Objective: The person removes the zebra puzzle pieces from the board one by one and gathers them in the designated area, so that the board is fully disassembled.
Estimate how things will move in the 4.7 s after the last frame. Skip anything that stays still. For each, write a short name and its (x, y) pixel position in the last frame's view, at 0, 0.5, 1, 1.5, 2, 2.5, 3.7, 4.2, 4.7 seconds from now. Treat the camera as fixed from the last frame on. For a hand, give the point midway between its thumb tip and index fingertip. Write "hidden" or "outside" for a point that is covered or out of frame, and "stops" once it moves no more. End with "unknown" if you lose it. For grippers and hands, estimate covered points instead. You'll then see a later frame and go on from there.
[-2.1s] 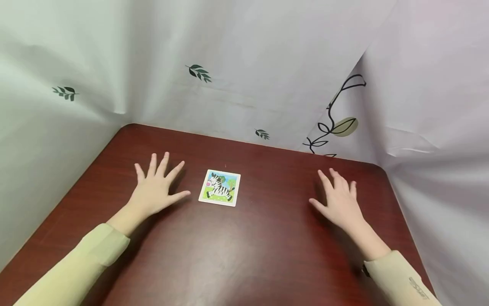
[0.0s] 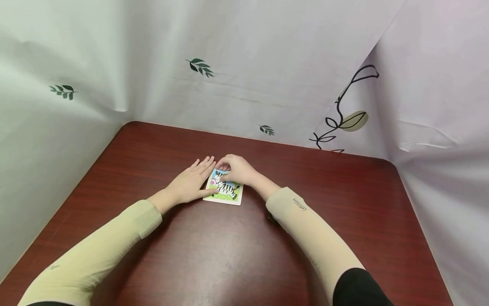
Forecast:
blue corner puzzle piece with zebra head: (218, 174) (218, 173) (218, 172) (239, 165) (262, 173) (266, 175) (266, 176) (266, 176) hidden
right hand: (213, 175) (213, 174) (214, 169) (236, 162) (260, 170) (265, 173) (260, 167) (239, 167) (222, 174)

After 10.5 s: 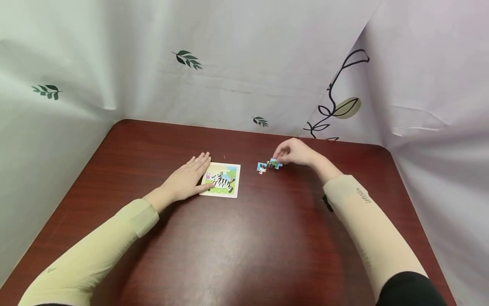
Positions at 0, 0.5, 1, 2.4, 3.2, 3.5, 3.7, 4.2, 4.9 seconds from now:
blue and lime corner puzzle piece: hidden hidden hidden (231, 169) (232, 170) (232, 170) (232, 170) (231, 169) (252, 163)
right hand: (273, 162) (282, 165) (281, 166) (224, 170) (224, 173) (224, 173) (224, 173) (224, 171) (248, 162)

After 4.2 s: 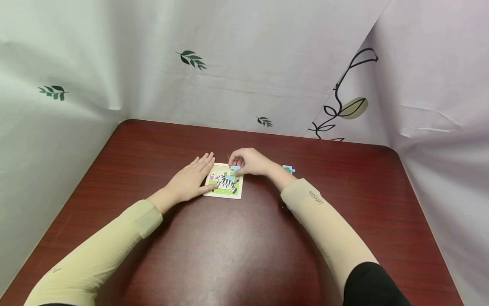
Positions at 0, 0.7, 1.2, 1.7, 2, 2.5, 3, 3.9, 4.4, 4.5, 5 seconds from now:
blue and lime corner puzzle piece: (235, 170) (256, 164) (295, 164) (311, 170) stops
right hand: (228, 172) (252, 162) (290, 162) (307, 167) (308, 168) (309, 168) (308, 169) (279, 162) (235, 168) (229, 169) (213, 176)

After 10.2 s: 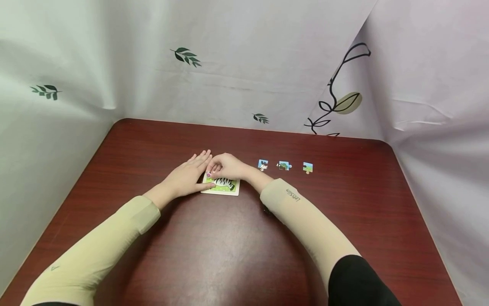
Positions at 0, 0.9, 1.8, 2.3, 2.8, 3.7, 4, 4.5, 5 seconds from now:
puzzle piece with pink zebra muzzle: (210, 175) (210, 175) (210, 176) (210, 175) (210, 176) (215, 169) (235, 170) (256, 178) (261, 179)
right hand: (205, 176) (204, 175) (203, 175) (204, 175) (203, 179) (209, 170) (229, 171) (252, 177) (256, 179)

